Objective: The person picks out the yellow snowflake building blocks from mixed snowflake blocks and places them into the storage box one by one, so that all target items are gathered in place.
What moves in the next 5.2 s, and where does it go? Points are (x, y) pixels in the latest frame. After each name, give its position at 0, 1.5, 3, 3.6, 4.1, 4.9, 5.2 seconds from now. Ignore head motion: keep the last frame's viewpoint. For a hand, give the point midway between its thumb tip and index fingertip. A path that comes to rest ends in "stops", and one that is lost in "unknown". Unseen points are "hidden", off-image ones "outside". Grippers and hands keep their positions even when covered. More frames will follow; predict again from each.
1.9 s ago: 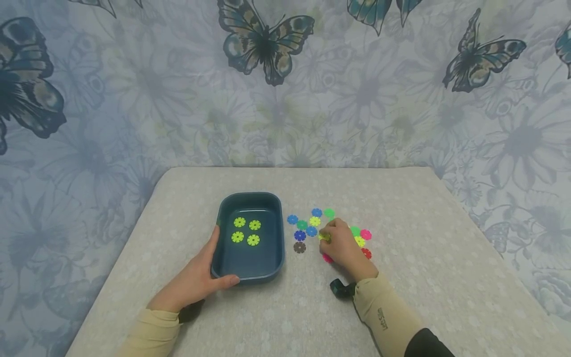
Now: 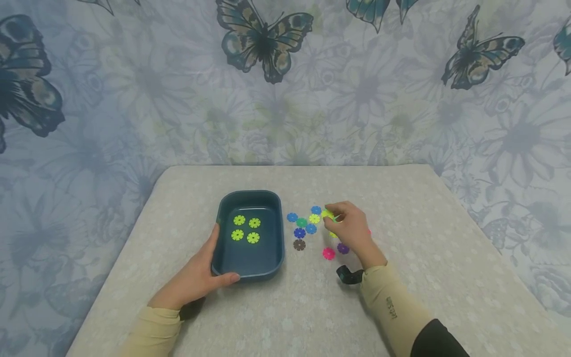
yellow snowflake block: (327, 214) (230, 211) hidden hidden hidden (236, 247) (236, 247)
right hand: (319, 214) (221, 211) (223, 251) (224, 248) (224, 247) (294, 202) (307, 215)

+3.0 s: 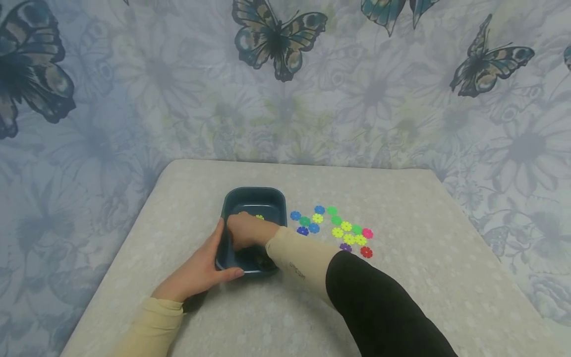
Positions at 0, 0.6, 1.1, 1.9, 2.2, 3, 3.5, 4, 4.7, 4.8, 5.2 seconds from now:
yellow snowflake block: (318, 218) (318, 218) (318, 218) (318, 218) (318, 218) (319, 221) (320, 221) (319, 223) (325, 226) (326, 227) (320, 218)
right hand: (229, 245) (229, 243) (229, 242) (299, 200) (312, 214) (310, 224) (309, 220) (309, 223) (314, 228) (314, 228) (311, 218)

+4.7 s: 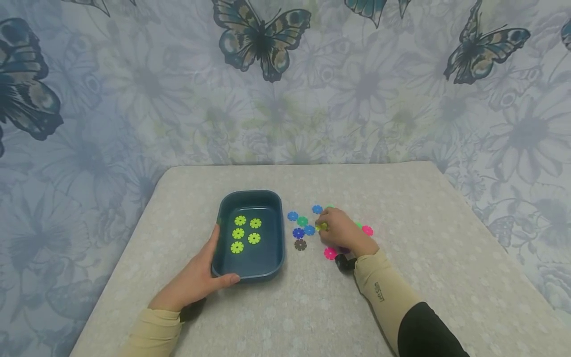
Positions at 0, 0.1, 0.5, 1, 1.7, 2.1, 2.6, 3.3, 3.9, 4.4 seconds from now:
yellow snowflake block: (322, 226) (322, 227) (316, 219) (316, 213) (315, 212) (304, 206) (253, 190) (235, 211) (236, 218) (236, 221)
right hand: (311, 229) (311, 229) (307, 219) (306, 212) (306, 212) (294, 205) (243, 189) (227, 210) (227, 214) (228, 218)

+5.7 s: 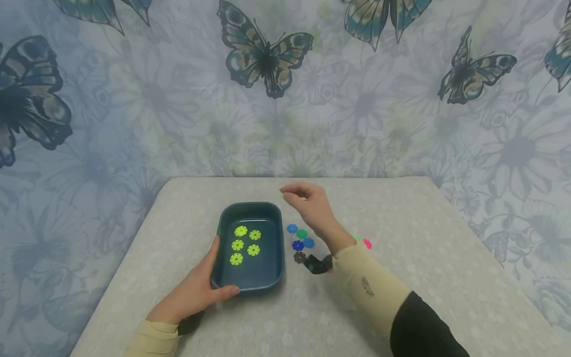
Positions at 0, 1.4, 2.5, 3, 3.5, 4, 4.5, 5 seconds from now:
yellow snowflake block: hidden (359, 250) (360, 251) (359, 252) (357, 250) (354, 248) (354, 230) (347, 211)
right hand: (277, 193) (350, 251) (350, 252) (348, 253) (347, 252) (344, 250) (345, 232) (335, 211)

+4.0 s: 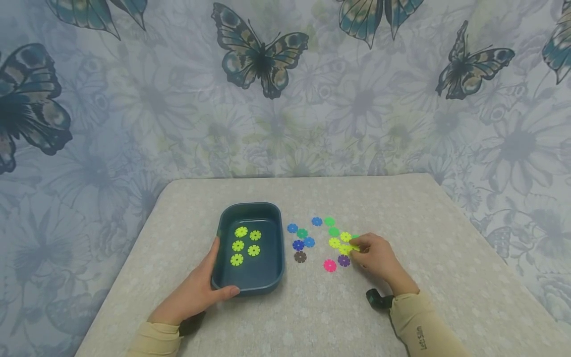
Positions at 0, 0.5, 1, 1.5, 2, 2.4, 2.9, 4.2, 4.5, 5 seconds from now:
yellow snowflake block: (354, 247) (353, 229) (346, 210) (266, 195) (226, 223) (231, 240) (235, 244) stops
right hand: (344, 249) (344, 230) (334, 210) (257, 197) (218, 223) (222, 239) (226, 243) (226, 244) (224, 241) (248, 204)

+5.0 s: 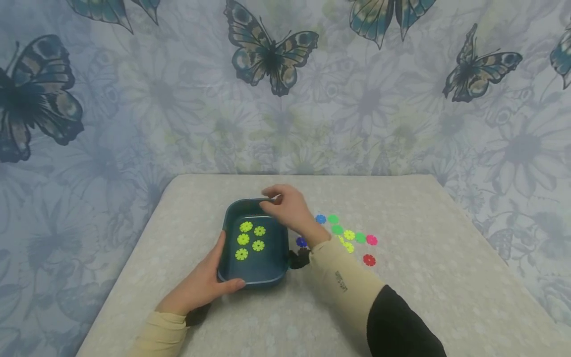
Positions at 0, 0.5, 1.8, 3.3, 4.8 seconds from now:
yellow snowflake block: (349, 247) (349, 247) (348, 246) (341, 248) (319, 197)
right hand: (256, 200) (338, 230) (337, 245) (330, 250) (309, 198)

